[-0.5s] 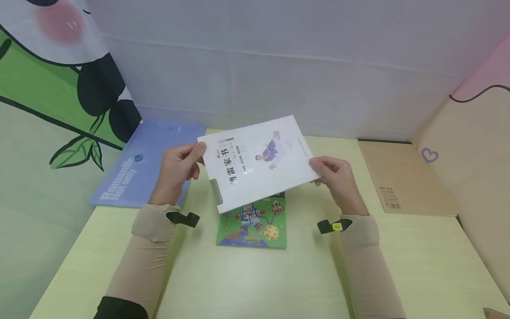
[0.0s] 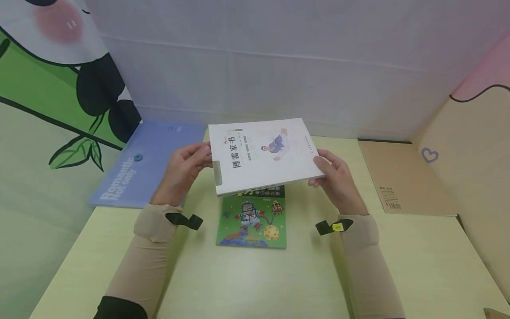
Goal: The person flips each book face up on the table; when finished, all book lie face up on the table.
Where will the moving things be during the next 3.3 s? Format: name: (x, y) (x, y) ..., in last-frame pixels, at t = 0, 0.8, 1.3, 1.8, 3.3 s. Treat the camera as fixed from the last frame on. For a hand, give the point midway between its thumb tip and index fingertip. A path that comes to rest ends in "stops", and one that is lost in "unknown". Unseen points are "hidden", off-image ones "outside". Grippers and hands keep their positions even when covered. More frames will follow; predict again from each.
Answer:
white paperback book: (265, 155) (269, 141) (266, 159) (257, 171) (252, 202)
left hand: (207, 148) (217, 159) (208, 159) (197, 155) (211, 167)
right hand: (304, 155) (307, 155) (312, 151) (295, 168) (277, 220)

